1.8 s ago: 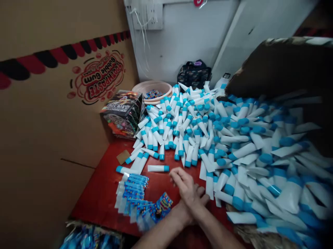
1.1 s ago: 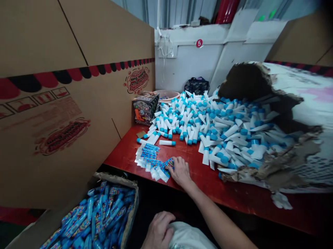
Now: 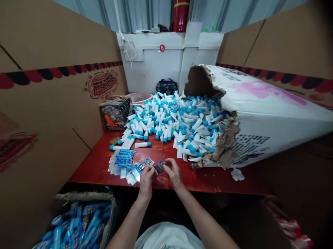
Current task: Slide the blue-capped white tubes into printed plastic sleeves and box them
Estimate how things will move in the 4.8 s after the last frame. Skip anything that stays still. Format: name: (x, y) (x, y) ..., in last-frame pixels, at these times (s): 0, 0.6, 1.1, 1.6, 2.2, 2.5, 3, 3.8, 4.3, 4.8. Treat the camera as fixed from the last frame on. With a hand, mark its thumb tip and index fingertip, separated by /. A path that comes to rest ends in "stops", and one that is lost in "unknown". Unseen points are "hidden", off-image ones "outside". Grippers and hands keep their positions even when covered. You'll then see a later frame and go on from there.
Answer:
white tube with blue cap: (143, 145) (143, 145) (143, 145) (143, 145) (143, 145) (143, 145) (143, 145) (144, 152) (154, 161) (162, 163)
blue printed plastic sleeve: (159, 167) (155, 169) (156, 168) (159, 156) (149, 157) (146, 152) (132, 159) (123, 160) (137, 166) (142, 169)
left hand: (155, 168)/(155, 172) (150, 180)/(151, 183) (154, 165)/(156, 165) (149, 162)/(141, 153) (145, 162)/(146, 155) (135, 155)/(137, 153) (137, 156)/(139, 157) (123, 158)/(125, 159) (137, 163)/(138, 165) (140, 166)/(141, 166)
right hand: (164, 165)/(164, 162) (161, 168)/(160, 170) (158, 170)/(158, 164) (164, 157)/(165, 159) (153, 158)/(154, 161) (150, 155)/(152, 158) (140, 160)/(145, 165) (142, 146)/(144, 144) (155, 160)/(158, 155) (165, 162)/(168, 159)

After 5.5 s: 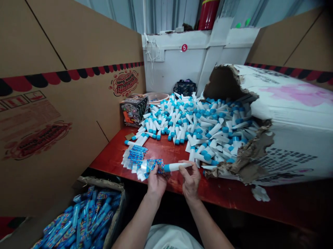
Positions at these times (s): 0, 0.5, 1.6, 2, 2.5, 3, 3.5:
white tube with blue cap: (177, 167) (178, 166) (170, 172) (161, 170) (158, 174) (139, 184) (99, 201)
blue printed plastic sleeve: (156, 166) (158, 167) (161, 163) (154, 163) (159, 176) (141, 187) (98, 204)
left hand: (158, 163)/(160, 165) (160, 164)/(162, 164) (164, 163)/(172, 165) (153, 157)/(156, 158) (157, 167)/(159, 167) (141, 181)/(146, 180) (105, 201)/(94, 193)
right hand: (181, 166)/(184, 164) (181, 166)/(184, 163) (172, 174)/(171, 178) (167, 177)/(167, 181) (164, 180)/(165, 186) (146, 190)/(150, 198) (164, 179)/(162, 175)

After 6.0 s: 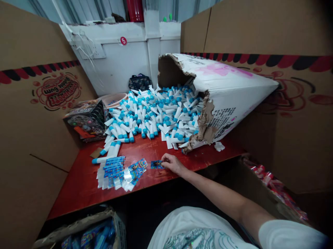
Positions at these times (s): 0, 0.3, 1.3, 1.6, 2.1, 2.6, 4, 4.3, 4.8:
white tube with blue cap: (100, 160) (100, 160) (100, 160) (99, 161) (132, 164) (151, 165) (146, 173) (134, 183) outside
blue printed plastic sleeve: hidden hidden (101, 173) (83, 190) (113, 171) (139, 166) (148, 174) (139, 184) outside
blue printed plastic sleeve: (157, 165) (155, 165) (138, 170) (138, 170) (138, 170) (138, 170) (138, 170) (138, 170) (136, 168)
right hand: (162, 163)/(162, 163) (158, 165)/(157, 158) (105, 160)/(110, 161) (98, 159)/(100, 158) (134, 167)/(131, 164) (153, 167)/(148, 163) (152, 178)/(156, 180) (148, 179)/(149, 183) (139, 164)/(141, 164)

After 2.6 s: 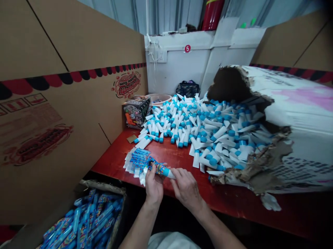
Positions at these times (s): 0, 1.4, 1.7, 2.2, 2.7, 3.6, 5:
white tube with blue cap: (171, 174) (164, 179) (150, 181) (84, 213) hidden hidden hidden
white tube with blue cap: (146, 143) (146, 143) (146, 143) (146, 143) (146, 143) (146, 143) (167, 161)
blue printed plastic sleeve: (160, 169) (165, 180) (154, 185) (83, 217) hidden hidden hidden
blue printed plastic sleeve: (157, 170) (157, 170) (157, 170) (155, 167) (157, 167) (158, 168) (146, 164)
left hand: (156, 165)/(159, 164) (161, 171)/(162, 171) (151, 178)/(150, 177) (102, 209)/(93, 203) (150, 188)/(149, 182) (157, 166)/(158, 164) (141, 159)/(142, 159)
right hand: (173, 178)/(169, 171) (168, 188)/(170, 191) (163, 185)/(163, 189) (159, 165)/(160, 166) (162, 162)/(161, 166) (162, 167)/(164, 172) (167, 162)/(168, 156)

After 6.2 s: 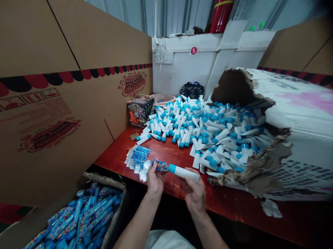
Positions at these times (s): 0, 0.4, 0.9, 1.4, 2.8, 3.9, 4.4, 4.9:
white tube with blue cap: (184, 173) (181, 175) (179, 176) (171, 179) (147, 179) hidden hidden hidden
blue printed plastic sleeve: (160, 167) (160, 167) (162, 168) (159, 162) (150, 181) hidden hidden hidden
blue printed plastic sleeve: (154, 167) (154, 167) (154, 167) (154, 167) (154, 167) (161, 163) (159, 158) (127, 156)
left hand: (157, 161)/(156, 163) (158, 162)/(157, 163) (157, 163)/(160, 162) (164, 166)/(167, 166) (148, 177)/(150, 176) (156, 172)/(156, 169) (164, 159)/(164, 162) (128, 154)/(130, 157)
right hand: (186, 176)/(187, 170) (182, 180)/(184, 173) (182, 179)/(180, 173) (174, 184)/(170, 185) (154, 186)/(156, 198) (169, 162)/(168, 167) (166, 160)/(168, 167) (144, 142)/(141, 141)

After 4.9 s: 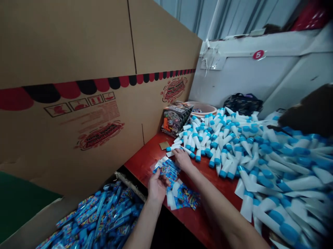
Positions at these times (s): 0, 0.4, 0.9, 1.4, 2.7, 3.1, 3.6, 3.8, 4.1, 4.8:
white tube with blue cap: (176, 152) (190, 154) (242, 216) (266, 241) (257, 240) (249, 240) (235, 235) (234, 239) (233, 235) (218, 227)
blue printed plastic sleeve: (163, 176) (169, 174) (202, 199) (218, 214) (214, 214) (211, 211) (210, 208) (212, 204) (223, 207) (222, 231)
left hand: (160, 168)/(162, 174) (166, 171)/(167, 174) (201, 193)/(201, 195) (215, 208)/(212, 209) (209, 208)/(210, 208) (210, 210)/(210, 207) (217, 214)/(218, 211) (219, 215)/(224, 216) (230, 226)/(233, 224) (219, 217)/(221, 221)
right hand: (176, 157)/(172, 154) (190, 163)/(188, 162) (239, 219)/(242, 208) (264, 245)/(263, 231) (259, 247)/(259, 233) (254, 248)/(254, 234) (238, 244)/(236, 233) (235, 248)/(230, 237) (230, 240)/(228, 238) (223, 244)/outside

